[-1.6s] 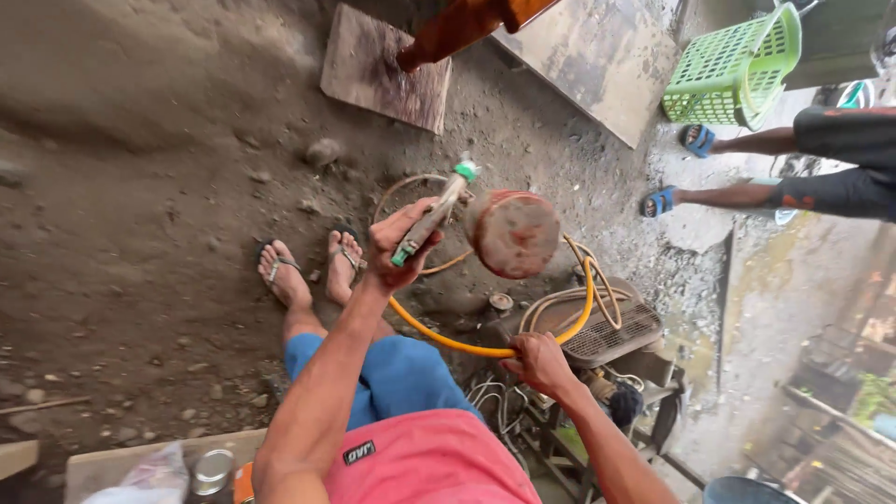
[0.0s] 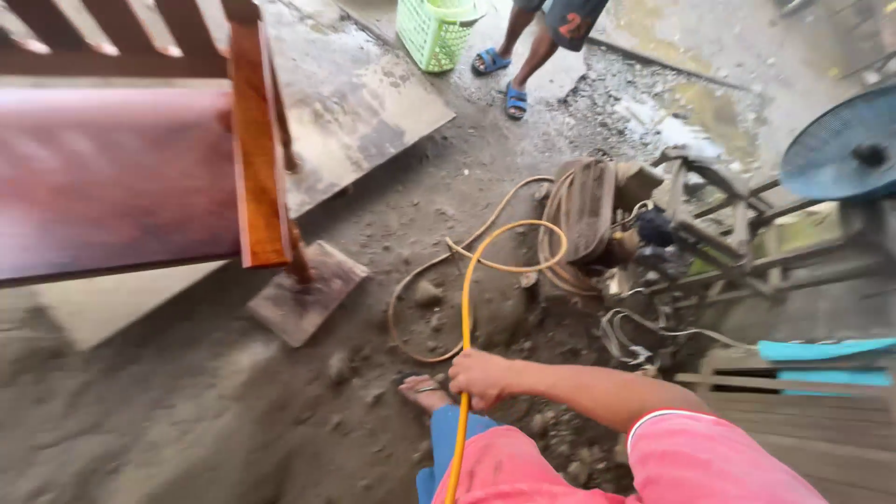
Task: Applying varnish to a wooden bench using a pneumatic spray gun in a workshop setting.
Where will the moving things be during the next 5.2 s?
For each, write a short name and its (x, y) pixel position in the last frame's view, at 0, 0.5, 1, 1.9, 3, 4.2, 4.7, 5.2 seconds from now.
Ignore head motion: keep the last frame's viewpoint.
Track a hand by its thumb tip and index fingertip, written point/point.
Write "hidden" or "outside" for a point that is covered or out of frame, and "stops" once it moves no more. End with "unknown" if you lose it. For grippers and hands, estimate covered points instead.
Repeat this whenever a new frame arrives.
metal spray gun with paint cup: hidden hidden hidden (86, 214) (108, 37) (128, 107) (167, 196) (130, 106)
yellow-orange air hose: (468, 287) (481, 384) outside outside outside (17, 385) (18, 389) (19, 393)
right hand: (472, 403)/(467, 395) (396, 474)/(421, 463) outside outside outside outside unknown

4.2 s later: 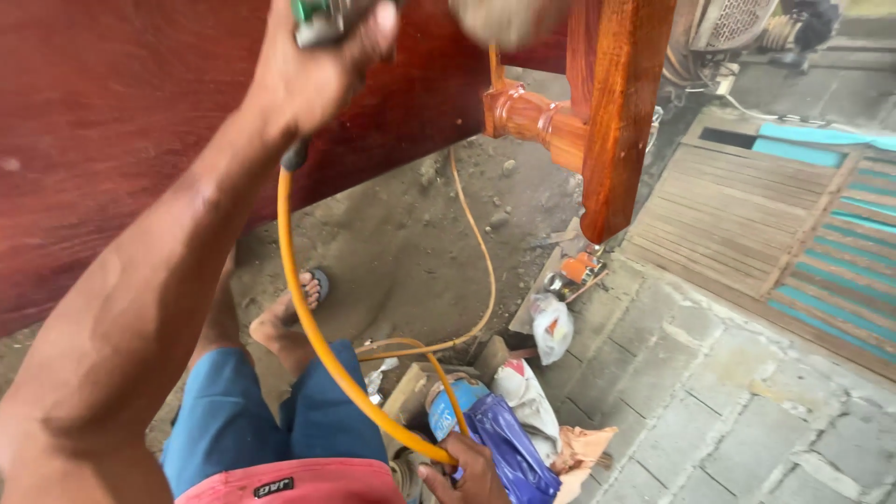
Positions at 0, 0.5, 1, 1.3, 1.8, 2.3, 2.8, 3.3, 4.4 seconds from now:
metal spray gun with paint cup: (420, 14) (454, 171) outside (414, 52) (437, 130) (511, 132) (418, 92) (496, 109) (377, 226)
yellow-orange air hose: (357, 396) (347, 393) (338, 389) (332, 365) (316, 449) (325, 456) (321, 446) (314, 442) (374, 382)
left hand: (392, 22)/(364, 63) (402, 196)/(393, 201) (359, 40)/(351, 35) outside (390, 161)/(372, 159) (449, 172)/(445, 189) (376, 135)/(358, 159) (428, 147)/(425, 177) (315, 311)/(307, 257)

